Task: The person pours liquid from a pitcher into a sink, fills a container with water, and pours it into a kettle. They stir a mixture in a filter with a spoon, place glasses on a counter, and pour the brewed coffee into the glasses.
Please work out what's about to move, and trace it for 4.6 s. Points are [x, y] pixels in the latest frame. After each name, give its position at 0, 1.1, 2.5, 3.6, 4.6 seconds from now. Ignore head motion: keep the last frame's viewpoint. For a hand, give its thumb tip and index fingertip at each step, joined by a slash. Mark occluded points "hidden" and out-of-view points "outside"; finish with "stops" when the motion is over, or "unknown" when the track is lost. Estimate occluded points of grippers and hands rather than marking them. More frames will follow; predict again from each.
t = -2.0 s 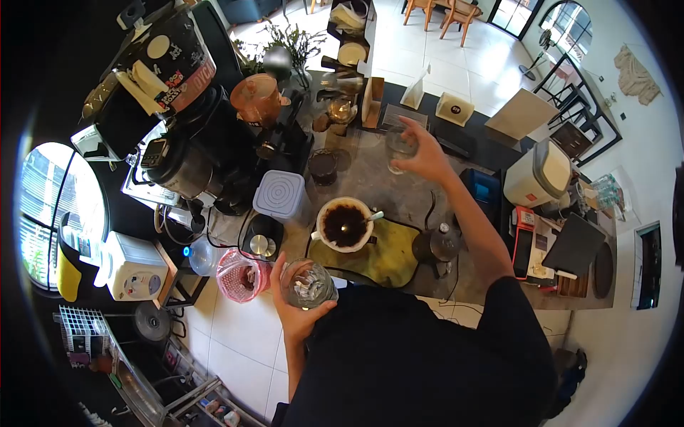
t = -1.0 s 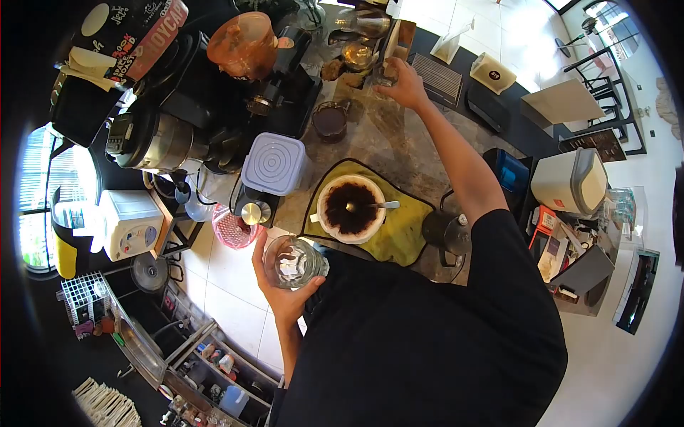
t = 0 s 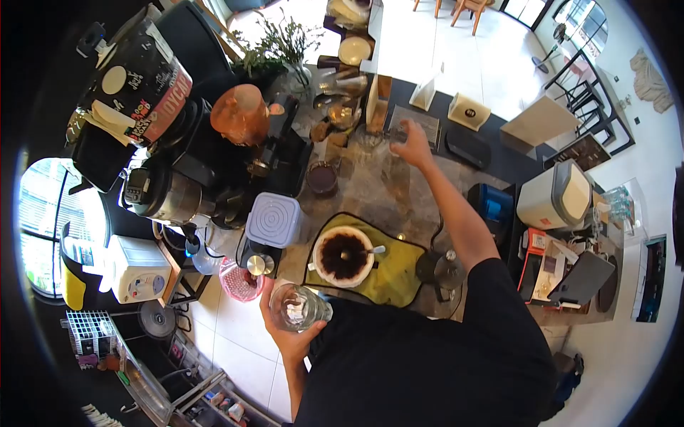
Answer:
clear drinking glass: [305, 310] [397, 158] [364, 171] hidden hidden
clear drinking glass: [296, 307] [402, 153] [390, 178] hidden hidden
left hand: [327, 322]/[268, 282] [409, 183]/[388, 109] [366, 184]/[365, 154] [260, 374]/[255, 370] outside
right hand: [392, 144]/[402, 122] [389, 182]/[394, 120] [390, 189]/[395, 164] [376, 258]/[365, 235] outside

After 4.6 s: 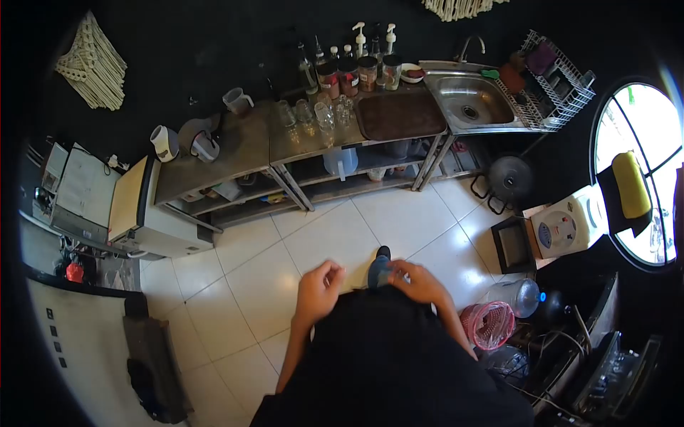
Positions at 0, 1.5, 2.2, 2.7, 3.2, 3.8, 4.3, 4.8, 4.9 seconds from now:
clear drinking glass: hidden hidden [305, 112] [295, 108] [315, 37] [392, 286] outside outside outside
clear drinking glass: hidden hidden [307, 116] [296, 113] [320, 46] [404, 286] outside outside outside
clear drinking glass: hidden hidden [273, 147] [267, 153] [272, 97] [393, 177] [480, 370] outside outside
clear drinking glass: hidden hidden [271, 148] [267, 155] [267, 101] [376, 182] [469, 367] outside outside
clear drinking glass: hidden hidden [270, 149] [268, 158] [261, 104] [360, 187] [458, 364] outside outside
left hand: [343, 270]/[340, 274] [285, 129]/[286, 129] [286, 145]/[284, 145] [280, 149]/[273, 154] [264, 86]/[287, 101] [392, 146]/[415, 193] [502, 357]/[477, 384] outside outside
right hand: [391, 279]/[390, 267] [301, 121]/[304, 121] [306, 127]/[313, 121] [298, 127]/[306, 124] [328, 64]/[329, 70] [375, 301]/[423, 270] [403, 426]/outside outside outside

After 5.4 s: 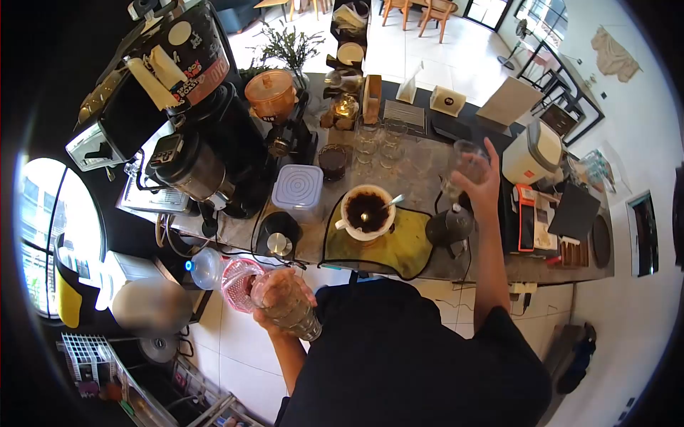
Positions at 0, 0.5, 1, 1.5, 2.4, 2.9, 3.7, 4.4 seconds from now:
clear drinking glass: [461, 175] [426, 129] [411, 129] [422, 125] [418, 132] stops
clear drinking glass: [467, 163] [430, 122] [414, 125] [424, 121] [414, 153] stops
clear drinking glass: [280, 297] [283, 292] [298, 277] [293, 282] [298, 274] [354, 238] [459, 126] [441, 136]
clear drinking glass: [292, 310] [302, 297] [304, 288] [307, 288] [314, 280] [364, 242] [387, 225] [389, 219]
clear drinking glass: [303, 322] [318, 305] [315, 301] [320, 300] [328, 293] [366, 258] [389, 238] [390, 232]
left hand: [248, 314]/[289, 266] [253, 303]/[285, 255] [271, 292]/[304, 245] [265, 299]/[298, 250] [273, 286]/[307, 241] [346, 235]/[367, 209] [380, 229]/[391, 194] [379, 225]/[390, 190]
right hand: [457, 174]/[482, 141] [420, 134]/[435, 105] [413, 137]/[420, 115] [414, 124]/[426, 105] [411, 165]/[411, 140] [414, 217]/[382, 160] [456, 125]/[468, 106] [436, 134]/[443, 117]

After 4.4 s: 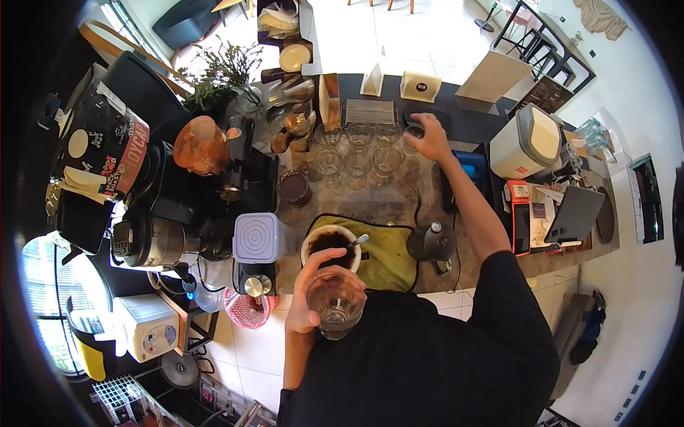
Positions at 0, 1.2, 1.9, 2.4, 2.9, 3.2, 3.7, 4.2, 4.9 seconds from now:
clear drinking glass: [336, 298] [421, 168] [416, 166] [416, 166] [416, 166] [416, 166] [416, 166] [416, 166] hidden
clear drinking glass: [337, 313] [344, 308] [319, 299] [336, 280] [325, 203] [316, 205] stops
glass of dark coffee: [295, 189] [295, 189] [295, 189] [295, 189] [295, 189] [295, 189] [295, 189] [292, 188] [278, 164]
left hand: [316, 323]/[342, 248] [326, 332]/[344, 255] [360, 326]/[286, 248] [371, 283]/[313, 233] [303, 290]/[294, 280] [324, 288]/[309, 274] stops
right hand: [407, 136]/[413, 114] [416, 168]/[429, 150] [398, 181]/[408, 163] [349, 298]/[326, 230] [344, 210]/[320, 183] [340, 209]/[314, 196] [338, 206]/[312, 187] [295, 202]/[280, 163] [282, 184]/[256, 121]

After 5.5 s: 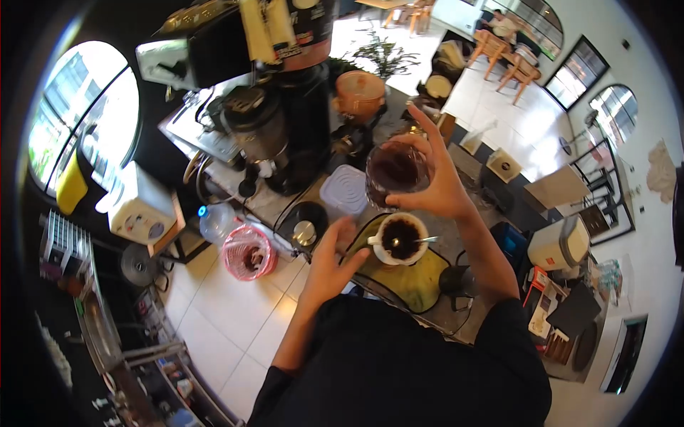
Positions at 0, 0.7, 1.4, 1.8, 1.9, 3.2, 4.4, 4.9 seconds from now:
glass of dark coffee: [397, 174] [179, 326] [118, 344] [96, 329] [93, 324] [105, 315] stops
left hand: [366, 253]/[353, 223] [192, 344]/[162, 324] [121, 348]/[113, 347] [110, 337]/[107, 343] [110, 338]/[110, 342] [102, 323]/[107, 326] [110, 331]/[114, 332] [110, 331]/[115, 333]
right hand: [390, 200]/[409, 110] [178, 358]/[145, 300] [117, 359]/[104, 340] [96, 338]/[87, 326] [93, 333]/[85, 323] [104, 316]/[100, 318] stops

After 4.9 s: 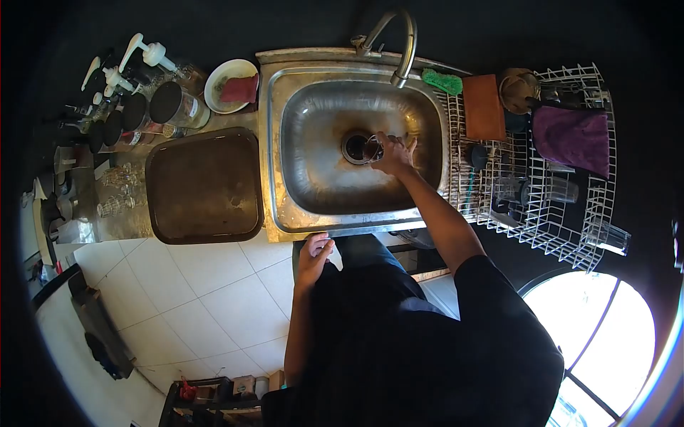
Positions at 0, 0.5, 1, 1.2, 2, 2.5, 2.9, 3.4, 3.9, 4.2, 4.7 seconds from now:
glass of dark coffee: [377, 149] [378, 150] [387, 151] [380, 155] [379, 154] [379, 150] [389, 153] [398, 152] [407, 158] [412, 159] [414, 169]
left hand: [332, 242]/[327, 234] [331, 242]/[326, 234] [333, 243]/[327, 235] [334, 242]/[329, 233] [339, 239]/[334, 230] [338, 239]/[332, 230] [336, 235]/[331, 226] [335, 218]/[331, 211] [346, 210]/[341, 202] [372, 211]/[357, 189] [415, 201]/[383, 162]
right hand: [373, 168]/[378, 135] [373, 167]/[382, 133] [378, 164]/[395, 134] [372, 170]/[388, 136] [376, 171]/[383, 139] [376, 168]/[383, 134] [382, 168]/[396, 136] [388, 172]/[402, 134] [427, 178]/[428, 129] [429, 181]/[429, 126] [418, 196]/[424, 139]

